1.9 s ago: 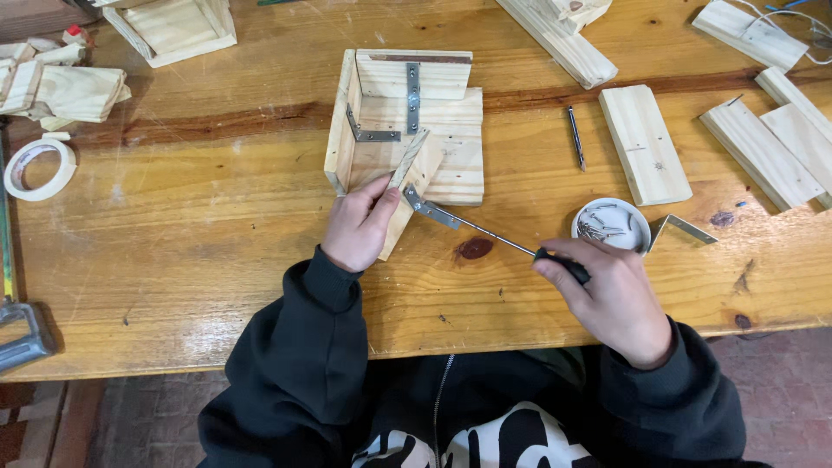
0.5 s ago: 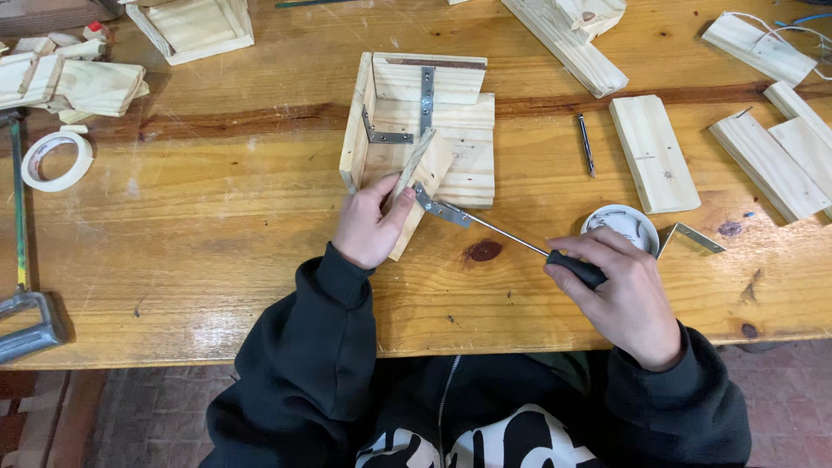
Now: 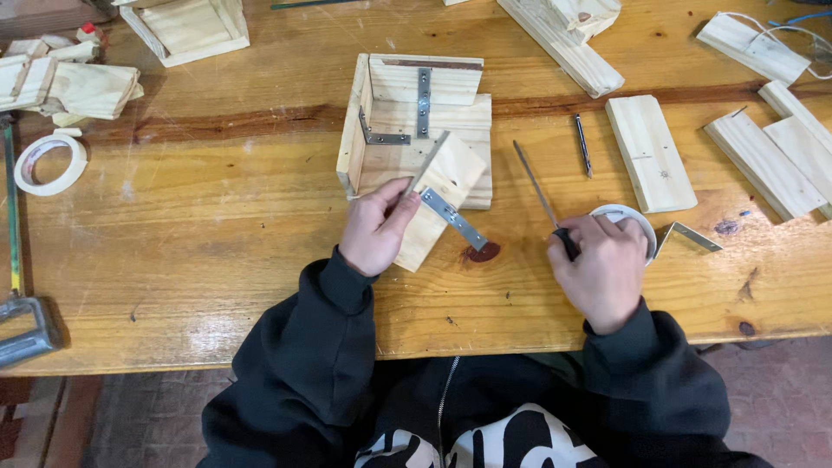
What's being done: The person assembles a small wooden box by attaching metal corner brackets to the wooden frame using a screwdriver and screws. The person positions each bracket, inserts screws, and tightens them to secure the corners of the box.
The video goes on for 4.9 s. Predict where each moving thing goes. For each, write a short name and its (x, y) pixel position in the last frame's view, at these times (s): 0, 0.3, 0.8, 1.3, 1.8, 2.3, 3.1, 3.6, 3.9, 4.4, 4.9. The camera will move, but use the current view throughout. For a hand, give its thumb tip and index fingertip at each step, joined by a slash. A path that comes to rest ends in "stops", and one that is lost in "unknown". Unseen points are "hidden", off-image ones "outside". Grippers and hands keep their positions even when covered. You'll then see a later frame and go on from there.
screwdriver with black and green handle: (556, 227) (559, 227) (569, 226) (569, 226) (569, 226) (567, 229) (581, 230) (566, 247) (539, 265) stops
small wooden board with screw holes: (437, 202) (463, 224) (504, 228) (500, 225) (486, 232) (479, 240) (468, 229) (434, 196) (413, 182) stops
metal corner bracket: (452, 217) (476, 242) (515, 256) (508, 259) (493, 260) (471, 266) (465, 259) (438, 225) (420, 217) stops
small metal screw: (449, 212) (473, 236) (511, 245) (517, 251) hidden hidden hidden hidden hidden hidden hidden
small metal screw: (430, 196) (454, 218) (498, 238) (496, 239) (485, 234) (476, 244) (467, 238) (435, 210) (414, 193) stops
left hand: (415, 199)/(427, 187) (449, 215)/(458, 203) (478, 240)/(486, 215) (480, 242)/(476, 214) (470, 235)/(470, 208) (463, 243)/(465, 222) (458, 252)/(460, 208) (429, 210)/(421, 188) (408, 198)/(395, 180) stops
right hand: (552, 242)/(562, 229) (553, 231)/(564, 221) (521, 249)/(521, 249) (514, 256)/(525, 259) (599, 235)/(603, 234) (560, 259)/(578, 241) (581, 248)/(595, 236) (563, 268)/(564, 242) (551, 280)/(539, 262) (542, 274)/(535, 259) (545, 277)/(532, 260)

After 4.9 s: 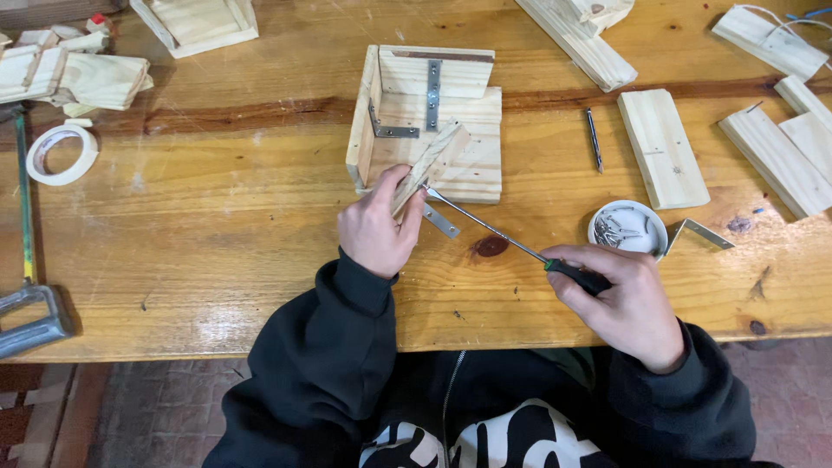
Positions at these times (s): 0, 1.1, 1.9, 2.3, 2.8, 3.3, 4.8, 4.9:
small wooden board with screw holes: (424, 174) (441, 189) (430, 181) stops
metal corner bracket: (430, 213) (442, 235) (432, 227) stops
small metal screw: (425, 187) (440, 201) (430, 195) stops
left hand: (418, 195)/(408, 173) (435, 207)/(424, 186) (422, 202)/(413, 181) stops
right hand: (554, 274)/(542, 257) (574, 275)/(564, 259) (550, 266)/(547, 247) (556, 269)/(544, 274) (549, 278)/(540, 289) (547, 270)/(544, 250) (547, 272)/(551, 255) (551, 271)/(553, 254)

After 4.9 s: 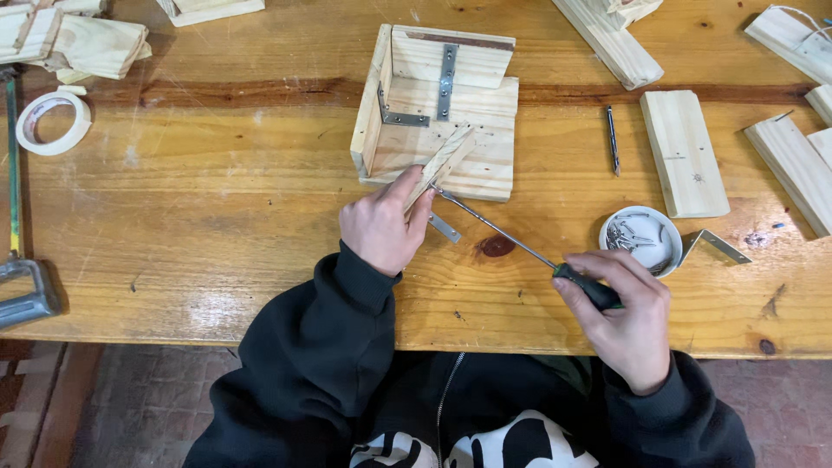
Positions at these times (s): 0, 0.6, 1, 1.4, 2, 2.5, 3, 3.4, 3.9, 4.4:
screwdriver with black and green handle: (555, 268) (551, 272) (552, 266) (541, 270) (543, 277) (552, 277) (567, 234) stops
small wooden board with screw holes: (434, 173) (435, 171) (431, 170) (429, 167) (430, 168) (430, 170) (467, 195) (469, 207) (466, 195) (481, 239)
metal corner bracket: (435, 221) (436, 219) (435, 217) (433, 216) (436, 216) (435, 218) (457, 240) (464, 248) (460, 241) (470, 272)
small metal screw: (433, 186) (433, 185) (430, 181) (427, 181) (432, 182) (433, 186) (462, 210) (472, 219) (502, 231) hidden
left hand: (426, 197)/(418, 171) (427, 197)/(419, 172) (423, 194)/(416, 170) (422, 188)/(411, 165) (428, 188)/(413, 165) (427, 192)/(416, 167) (449, 217)/(447, 190) (459, 223)/(456, 197) (452, 216)/(447, 189) (479, 240)/(478, 221)
right hand: (559, 277)/(564, 259) (549, 280)/(566, 268) (562, 277)/(557, 264) (559, 279)/(545, 263) (551, 290)/(540, 268) (547, 289)/(550, 266) (558, 247)/(573, 239) (497, 234)/(503, 222) (503, 238)/(504, 236) (632, 237)/(636, 231)

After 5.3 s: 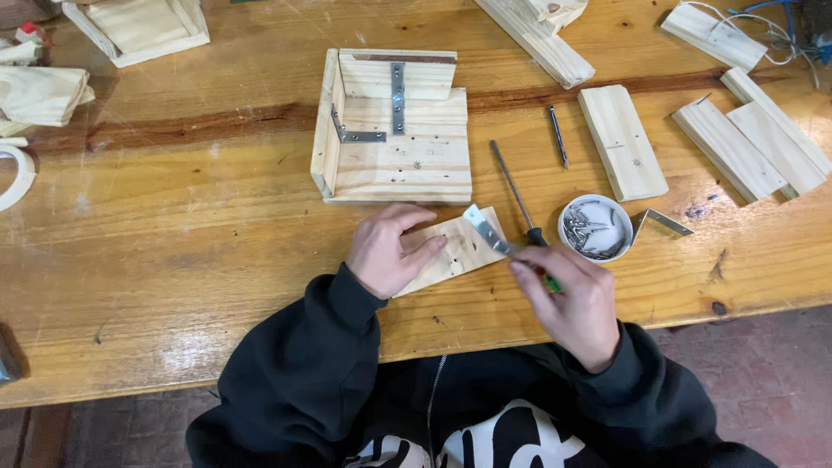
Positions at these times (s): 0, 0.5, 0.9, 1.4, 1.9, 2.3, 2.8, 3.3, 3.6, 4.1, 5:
metal corner bracket: (497, 242) (535, 232) (614, 234) (650, 217) (644, 223) stops
round white tub of screws: (595, 227) (595, 227) (595, 227) (595, 227) (595, 227) (595, 227) (593, 229) (573, 218) (564, 202) (567, 202) (571, 171)
left hand: (441, 239)/(434, 215) (514, 263)/(508, 250) (597, 273)/(591, 263) (633, 258)/(634, 239) (619, 266)/(628, 250) (618, 241)/(607, 224) (581, 242)/(579, 229) (563, 254)/(553, 237) (554, 235)/(544, 217) (478, 262)/(462, 221) (436, 286)/(424, 220)
right hand: (511, 264)/(508, 256) (573, 241)/(566, 235) (658, 235)/(657, 239) (686, 229)/(689, 226) (673, 237)/(672, 231) (681, 207)/(689, 196) (613, 192)/(638, 167) (611, 191)/(631, 166) (615, 195)/(631, 169) (565, 237)/(565, 235) (491, 266)/(492, 228)

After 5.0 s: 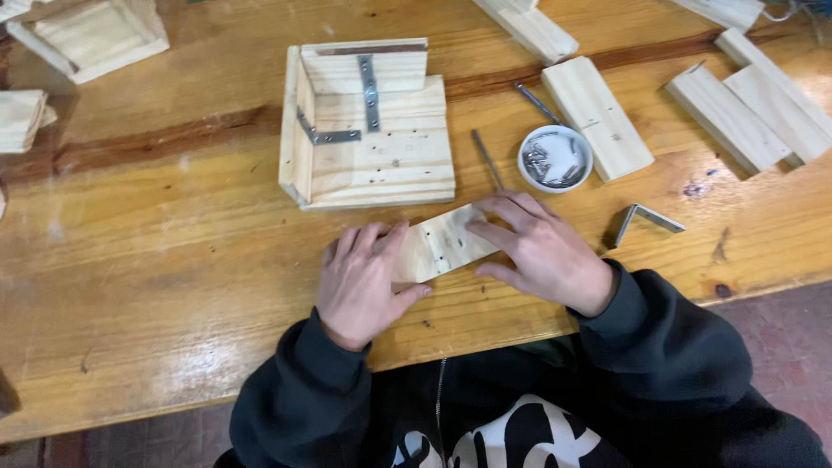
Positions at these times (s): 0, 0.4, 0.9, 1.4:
small wooden board with screw holes: (439, 246) (470, 258) (629, 146) (594, 116)
left hand: (421, 294)/(404, 225) (442, 295)/(451, 220) (592, 235)/(586, 160) (589, 233)/(568, 189)
right hand: (476, 270)/(475, 229) (512, 297)/(507, 225) (628, 206)/(693, 148) (595, 170)/(639, 140)

